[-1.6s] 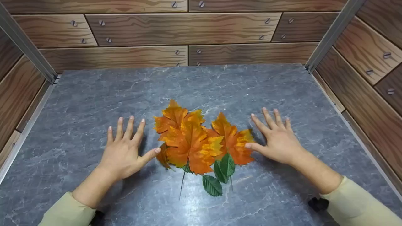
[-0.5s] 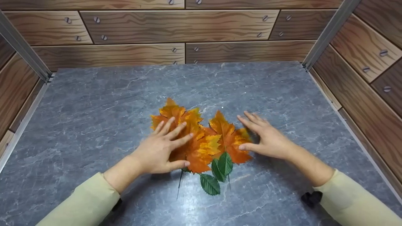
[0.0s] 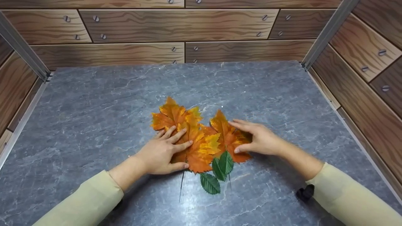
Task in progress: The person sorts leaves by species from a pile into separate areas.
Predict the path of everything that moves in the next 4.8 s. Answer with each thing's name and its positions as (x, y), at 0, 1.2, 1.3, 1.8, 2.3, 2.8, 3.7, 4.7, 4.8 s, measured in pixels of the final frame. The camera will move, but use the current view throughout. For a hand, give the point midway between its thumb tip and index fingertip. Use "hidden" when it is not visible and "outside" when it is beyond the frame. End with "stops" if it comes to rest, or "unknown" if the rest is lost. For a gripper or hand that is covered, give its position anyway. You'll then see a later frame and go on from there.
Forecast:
large orange maple leaf: (227, 137) (227, 132) (228, 131) (232, 117) (253, 84) (256, 82) (252, 85) stops
right hand: (237, 139) (239, 134) (240, 132) (250, 118) (269, 88) (273, 84) (268, 85) (259, 103) (258, 104)

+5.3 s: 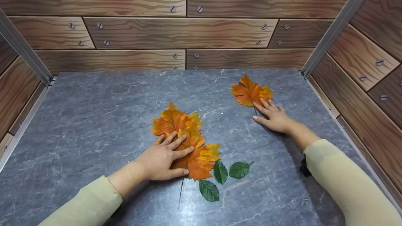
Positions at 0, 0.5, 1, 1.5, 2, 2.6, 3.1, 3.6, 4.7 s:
large orange maple leaf: (197, 154) (197, 154) (192, 152) (192, 152) (196, 152) (191, 136) (201, 104) (208, 85) (212, 94)
left hand: (198, 160) (188, 142) (185, 145) (188, 147) (192, 148) (193, 133) (197, 110) (208, 92) (212, 99)

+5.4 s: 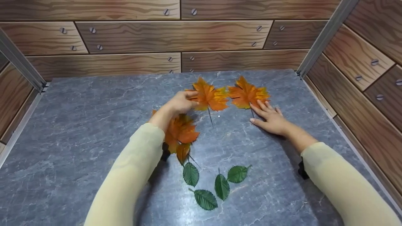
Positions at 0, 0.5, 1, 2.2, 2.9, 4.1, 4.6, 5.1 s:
large orange maple leaf: (179, 131) (179, 131) (179, 131) (175, 134) (174, 138) (173, 135) (171, 132) (168, 114)
left hand: (205, 101) (180, 103) (158, 125) (171, 135) (165, 134) (170, 134) (169, 131) (164, 116)

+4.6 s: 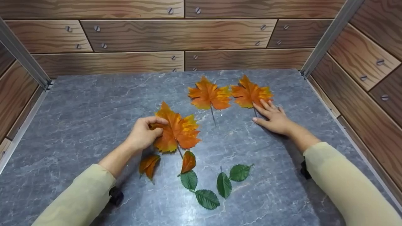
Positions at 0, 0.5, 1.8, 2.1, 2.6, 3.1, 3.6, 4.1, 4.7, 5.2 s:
large orange maple leaf: (175, 130) (171, 112) (163, 92) (165, 97) (167, 99) stops
left hand: (172, 129) (167, 114) (164, 90) (164, 97) (165, 100) (164, 99) (159, 96) (151, 93) (157, 136) (156, 158)

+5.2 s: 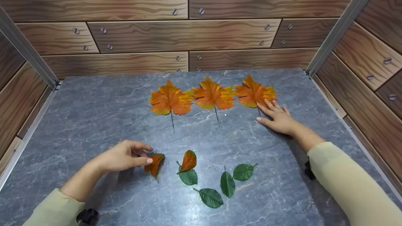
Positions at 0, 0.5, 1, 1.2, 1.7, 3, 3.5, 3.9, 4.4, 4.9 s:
small orange leaf with green tip: (153, 163) (160, 166) (173, 174) (174, 172) (158, 142) (157, 138) stops
small curled orange leaf: (156, 168) (163, 173) (172, 183) (174, 182) (166, 177) stops
left hand: (161, 157) (169, 163) (180, 173) (184, 172) (169, 146) (163, 150) (164, 157) (165, 157) unknown

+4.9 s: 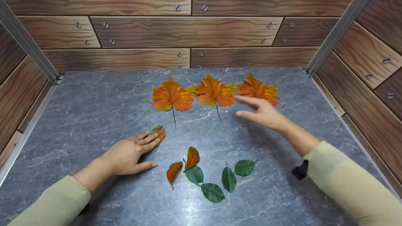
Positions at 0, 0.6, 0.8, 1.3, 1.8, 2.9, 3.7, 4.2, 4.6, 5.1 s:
small orange oval leaf: (192, 158) (192, 158) (192, 158) (192, 158) (190, 156) (196, 137) (186, 132) (180, 135) (178, 137) (176, 138)
right hand: (240, 109) (203, 143) (199, 149) (198, 155) (203, 154) (203, 136) (194, 125) (188, 130) stops

